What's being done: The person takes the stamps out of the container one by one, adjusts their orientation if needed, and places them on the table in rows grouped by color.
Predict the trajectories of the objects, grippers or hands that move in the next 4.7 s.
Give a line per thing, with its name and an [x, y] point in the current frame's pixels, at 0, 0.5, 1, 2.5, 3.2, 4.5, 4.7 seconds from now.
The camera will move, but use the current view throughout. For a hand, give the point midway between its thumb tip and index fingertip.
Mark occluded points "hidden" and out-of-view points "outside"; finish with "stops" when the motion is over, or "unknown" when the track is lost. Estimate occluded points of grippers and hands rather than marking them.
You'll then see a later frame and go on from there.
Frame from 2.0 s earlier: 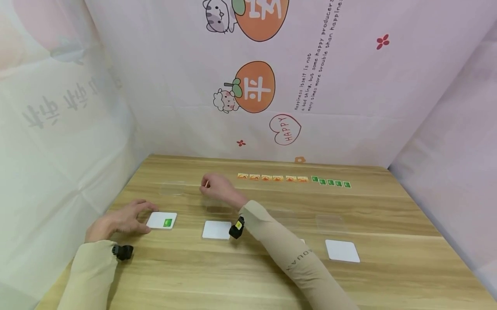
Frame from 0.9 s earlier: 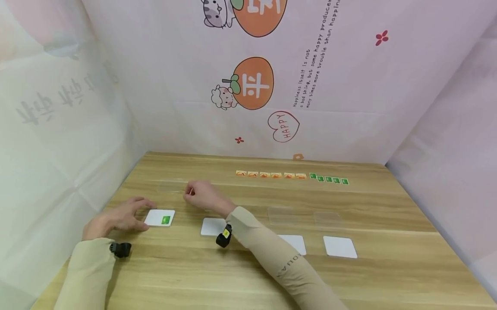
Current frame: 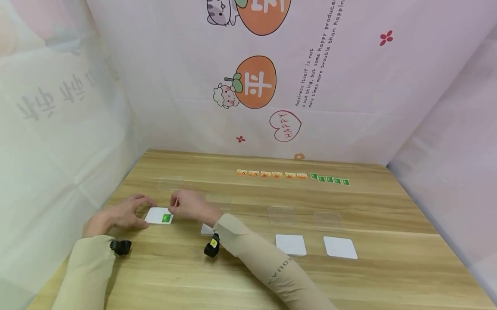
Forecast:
right hand: [176, 209] [170, 214] [172, 215] [172, 219] [170, 220] [175, 213] [178, 211]

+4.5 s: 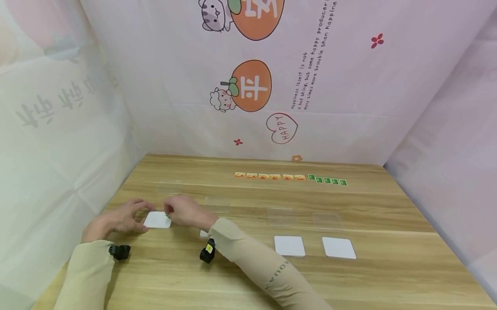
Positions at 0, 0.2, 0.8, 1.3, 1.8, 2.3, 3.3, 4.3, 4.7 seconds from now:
green postage stamp: [169, 216] [171, 215] [180, 211] [188, 208] [196, 204] [207, 202] [224, 194] [242, 190] [248, 190]
right hand: [174, 216] [177, 213] [186, 209] [192, 205] [200, 201] [210, 199] [228, 193] [245, 189] [250, 188]

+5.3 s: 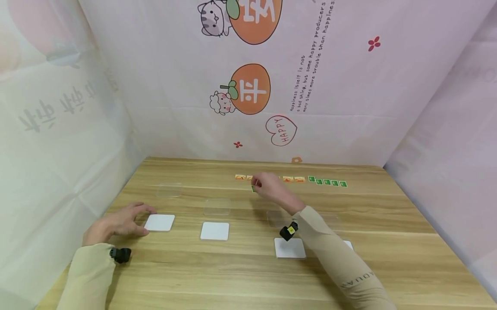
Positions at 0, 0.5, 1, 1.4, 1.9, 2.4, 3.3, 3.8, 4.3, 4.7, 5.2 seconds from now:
green postage stamp: [255, 189] [264, 187] [272, 186] [279, 185] [290, 184] [297, 184] [314, 183] [323, 181] [328, 182] [335, 184] [340, 184]
right hand: [258, 188] [266, 186] [275, 185] [282, 184] [294, 182] [301, 183] [319, 181] [326, 179] [331, 179] [338, 179] [343, 179]

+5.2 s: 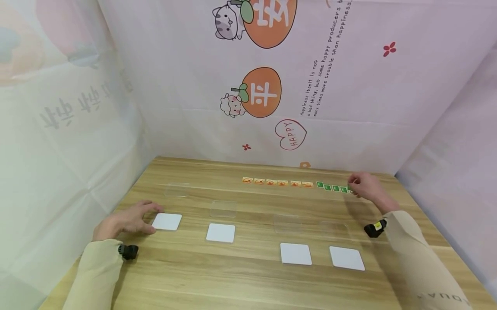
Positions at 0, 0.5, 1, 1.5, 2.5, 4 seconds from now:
green postage stamp: [350, 190] [355, 191] [358, 192] [361, 193] stops
right hand: [353, 185] [359, 187] [362, 189] [368, 192] [368, 191] unknown

